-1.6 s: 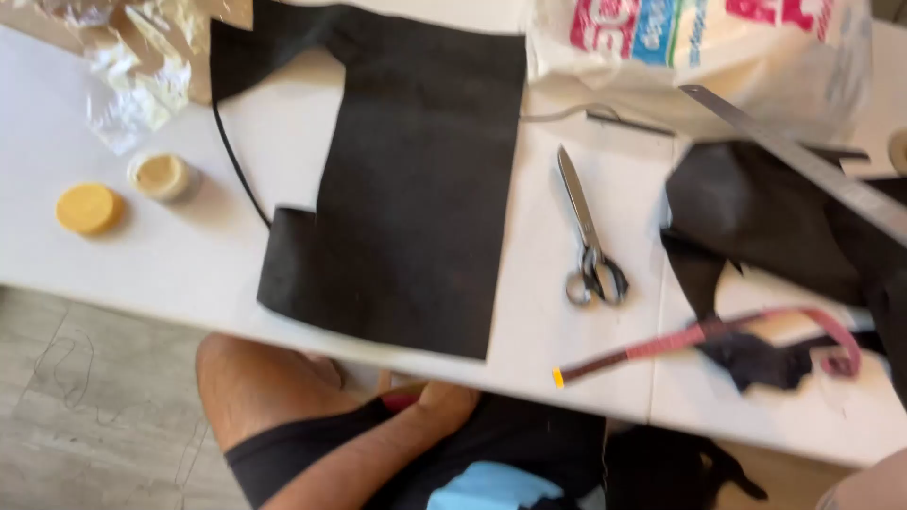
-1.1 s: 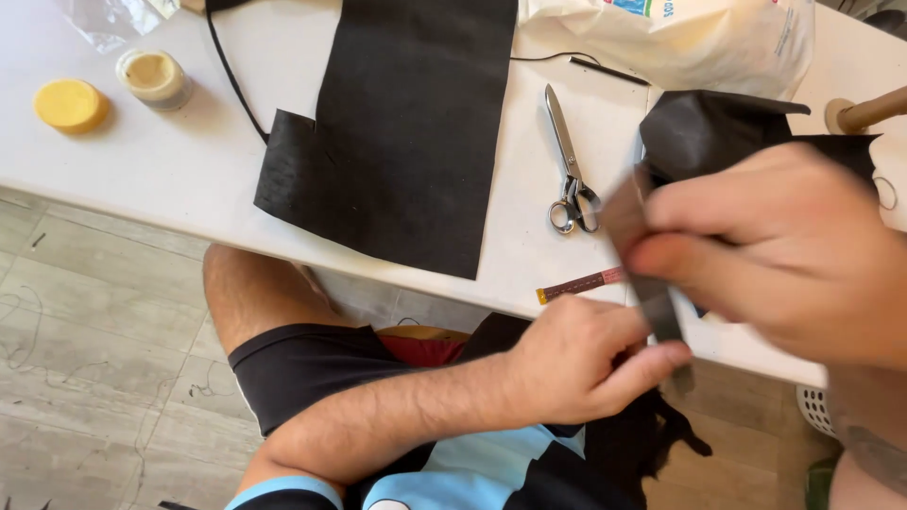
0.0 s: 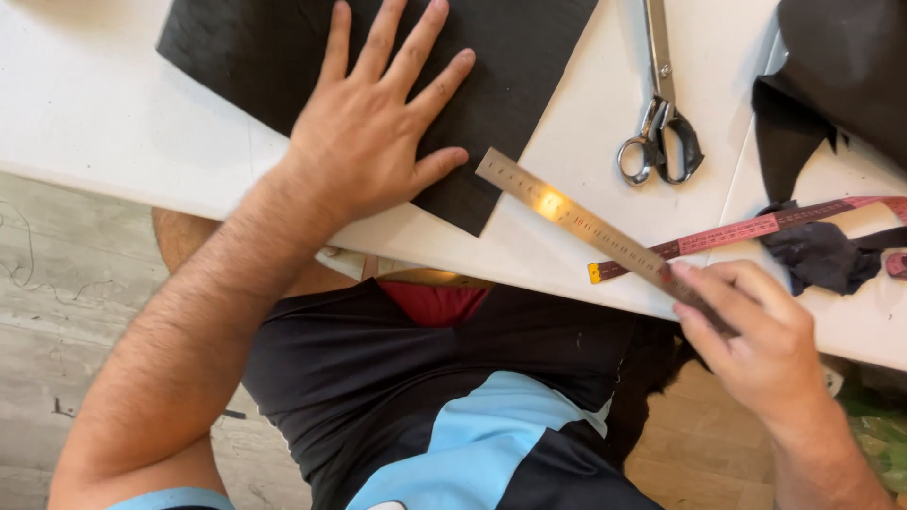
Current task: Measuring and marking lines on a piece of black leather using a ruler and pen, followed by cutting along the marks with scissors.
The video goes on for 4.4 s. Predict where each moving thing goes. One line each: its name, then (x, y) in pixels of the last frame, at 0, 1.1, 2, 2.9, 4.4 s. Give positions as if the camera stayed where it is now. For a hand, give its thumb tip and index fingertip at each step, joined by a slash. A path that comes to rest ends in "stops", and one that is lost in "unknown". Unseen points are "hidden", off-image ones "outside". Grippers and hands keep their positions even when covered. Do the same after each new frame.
steel ruler: (609, 244) (558, 269) (558, 268) (553, 266) (546, 268)
large black leather sheet: (418, 35) outside stops
left hand: (472, 158)/(472, 55) (433, 205)/(416, 167) (430, 204)/(415, 168) (431, 202)/(415, 168) (608, 267)/(593, 293)
right hand: (678, 306)/(681, 265) (627, 319)/(604, 289) (630, 317)/(603, 285) (629, 315)/(600, 282) (628, 314)/(628, 312)

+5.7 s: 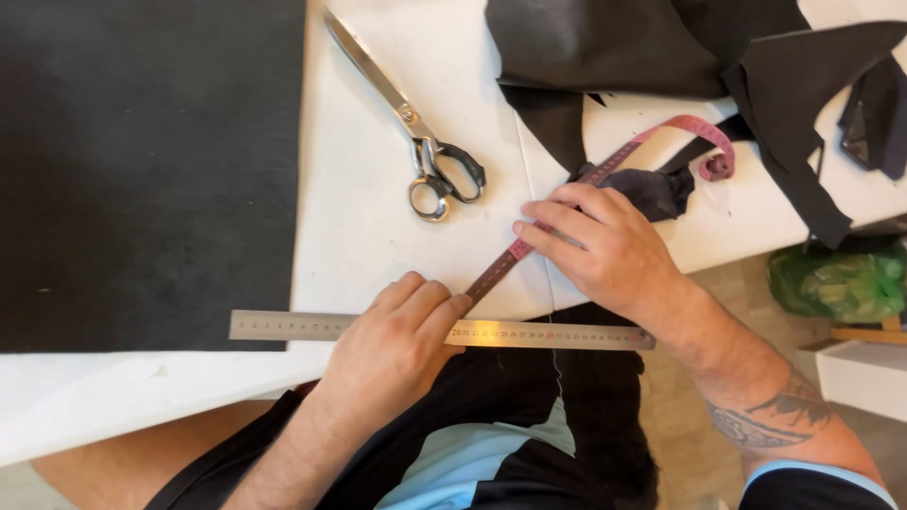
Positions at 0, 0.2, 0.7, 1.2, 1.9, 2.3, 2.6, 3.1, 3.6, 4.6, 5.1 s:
steel ruler: (442, 331) (453, 332) (457, 336) (438, 322) (438, 331) (404, 336) (377, 348) (369, 342) (367, 342) (379, 328) (382, 330)
black pencil: hidden hidden outside (407, 21) (230, 249) (240, 255) (241, 258) (241, 238) (252, 261) (485, 345) (485, 350)
pink measuring tape: (595, 177) (618, 151) (568, 153) stops
left hand: (460, 345)/(469, 297) (452, 338)/(467, 301) (455, 340)/(443, 342) (451, 317)/(449, 334) (453, 319)/(447, 339) (422, 328)/(428, 360) (384, 358)/(402, 354) (357, 385)/(330, 339) (352, 374)/(331, 336) (314, 372)/(272, 344) (316, 373)/(269, 345)
right hand: (535, 225)/(523, 227) (588, 151)/(594, 155) outside (378, 31)/(386, 48) (191, 301)/(203, 302) (205, 310)/(213, 303) (202, 313)/(214, 308) (206, 294)/(212, 295) (217, 264)/(208, 275) (465, 324)/(443, 324) (458, 331)/(441, 331)

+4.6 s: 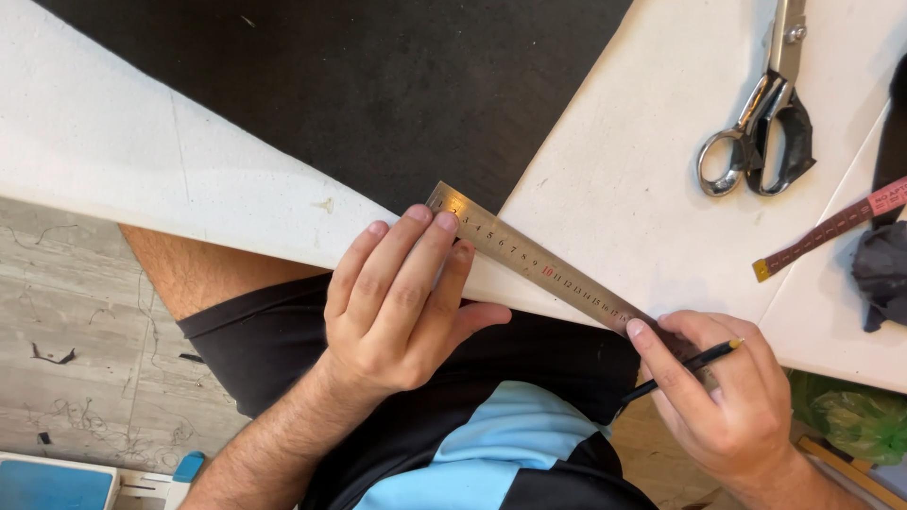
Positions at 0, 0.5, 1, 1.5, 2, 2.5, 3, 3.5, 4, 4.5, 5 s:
steel ruler: (581, 290) (585, 295) (586, 294) (586, 292) (587, 294) (590, 293) (593, 301) (578, 297) (572, 297) (574, 298) (590, 306)
black pencil: (680, 371) (684, 381) (691, 374) (683, 376) (684, 374) (685, 373) (788, 336) (568, 88) (547, 104) (535, 121) (816, 198)
left hand: (510, 313)/(467, 248) (506, 312)/(457, 244) (507, 311)/(459, 243) (508, 315)/(464, 245) (505, 320)/(482, 239) (511, 315)/(481, 239) (510, 315)/(480, 235) (500, 321)/(475, 230) (494, 320)/(475, 230) (496, 318)/(476, 231) (507, 317)/(475, 237)
right hand: (654, 329)/(638, 318) (644, 333)/(637, 328) (665, 342)/(644, 326) (651, 333)/(640, 325) (656, 332)/(639, 323) (667, 332)/(642, 324) (746, 337)/(687, 271) (449, 156)/(459, 165) (433, 171)/(444, 179) (429, 170)/(443, 183) (721, 180)/(689, 178)

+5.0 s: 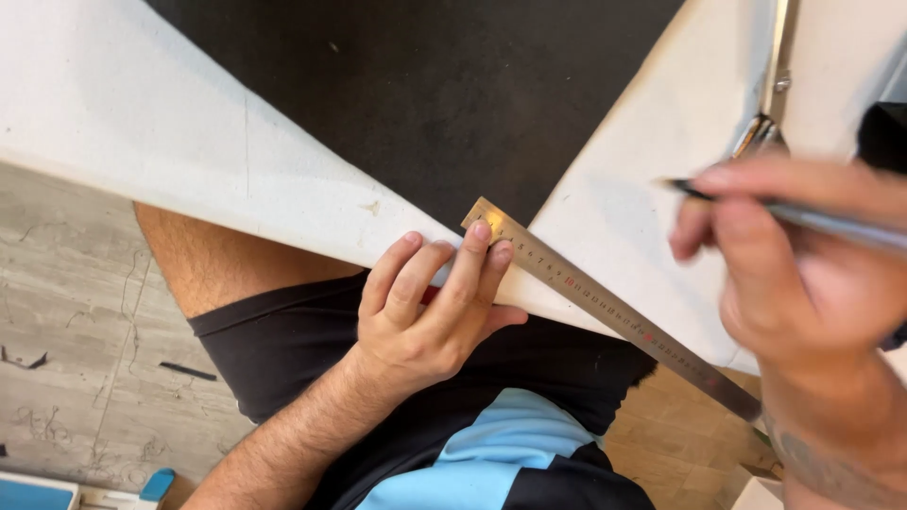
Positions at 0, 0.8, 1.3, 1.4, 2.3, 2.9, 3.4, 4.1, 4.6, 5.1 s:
steel ruler: (607, 306) (775, 230) (608, 290) (594, 295) (573, 294) (575, 292) (582, 301) (587, 299) (599, 314) (599, 312)
large black leather sheet: (432, 42) (430, 24) (363, 31) (342, 44) (307, 79) stops
black pencil: (801, 215) (811, 421) (750, 440) (742, 439) (721, 440) (718, 440) (721, 445) (726, 445) (864, 442) (708, 316)
left hand: (529, 316)/(503, 242) (488, 363)/(422, 243) (484, 196)/(515, 117) (467, 216)/(495, 140) (452, 223)/(476, 154) (452, 222)/(476, 153) (637, 331)/(627, 328) (657, 331)/(633, 346) (657, 326)/(631, 344) (648, 329)/(655, 334)
right hand: (723, 198)/(695, 196) (776, 370)/(802, 369) (703, 408)/(728, 385) (696, 407)/(719, 385) (679, 403)/(697, 383) (678, 403)/(697, 384) (680, 409)/(700, 397) (683, 405)/(702, 390) (813, 392)/(828, 342) (647, 290)/(618, 257)

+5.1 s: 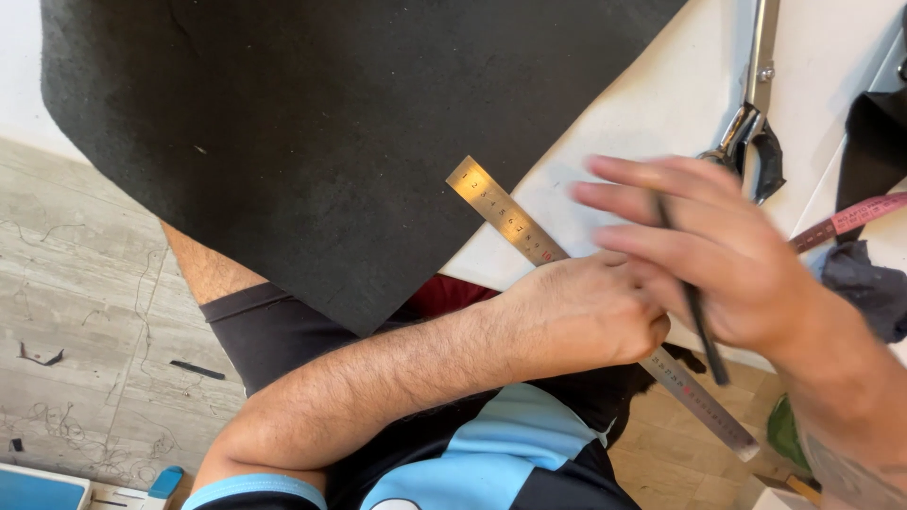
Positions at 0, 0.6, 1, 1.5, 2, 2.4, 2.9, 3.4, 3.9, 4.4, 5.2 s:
steel ruler: (595, 300) (592, 301) (591, 302) (599, 307) (597, 304) (599, 308) (601, 309) (605, 305) (724, 254) (597, 277) (574, 299)
large black leather sheet: (312, 68) (312, 68) (312, 68) (312, 68) (312, 68) (312, 68) (312, 68) (312, 68) (312, 68) (304, 99) (290, 93)
black pencil: (690, 290) (641, 252) (641, 249) (560, 60) (535, 62) (522, 84) (529, 109) (765, 394) (831, 435) (736, 429) (681, 467)
left hand: (642, 316)/(649, 321) (624, 303)/(625, 322) (626, 309)/(628, 326) (636, 314)/(622, 333) (643, 323)/(635, 331) (641, 320)/(633, 330) (642, 324)/(635, 330) (647, 322)/(628, 335) (648, 294)/(724, 180) (474, 314)/(422, 231) (531, 276)/(487, 221)
right hand: (633, 267)/(606, 236) (588, 246)/(545, 209) (591, 244)/(548, 209) (471, 133)/(464, 137) (457, 129)/(468, 144) (446, 142)/(453, 153) (442, 150)/(447, 152) (712, 358)/(719, 332) (775, 366)/(814, 354) (691, 390)/(720, 364) (643, 421)/(659, 399)

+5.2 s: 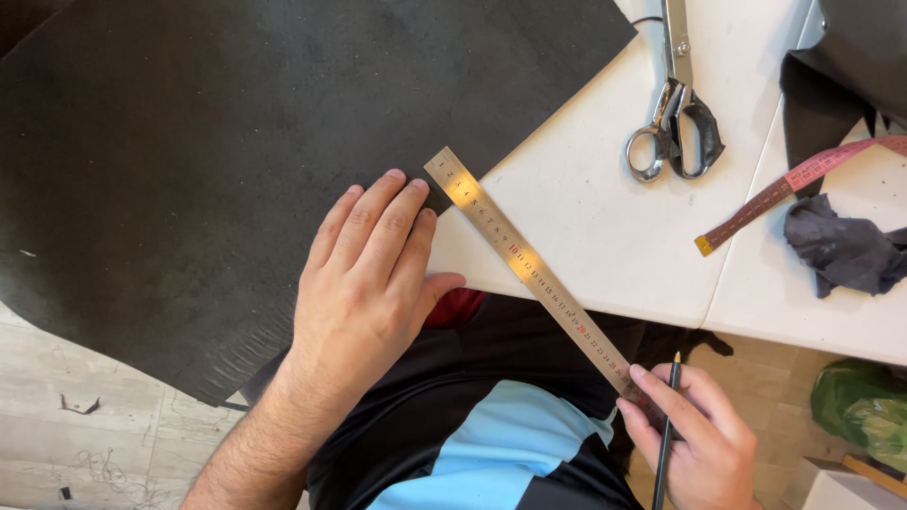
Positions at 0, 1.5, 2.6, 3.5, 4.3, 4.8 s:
steel ruler: (546, 285) (550, 281) (572, 305) stops
black pencil: (666, 436) (673, 426) (533, 37) (510, 43) (504, 54) (513, 47)
left hand: (475, 264)/(426, 218) (614, 312)/(587, 333) (619, 317)/(595, 341) stops
right hand: (626, 396)/(637, 372) (626, 400)/(641, 370) (452, 85)/(450, 96) (447, 87)/(457, 108) (436, 100)/(445, 122) (444, 89)/(454, 115)

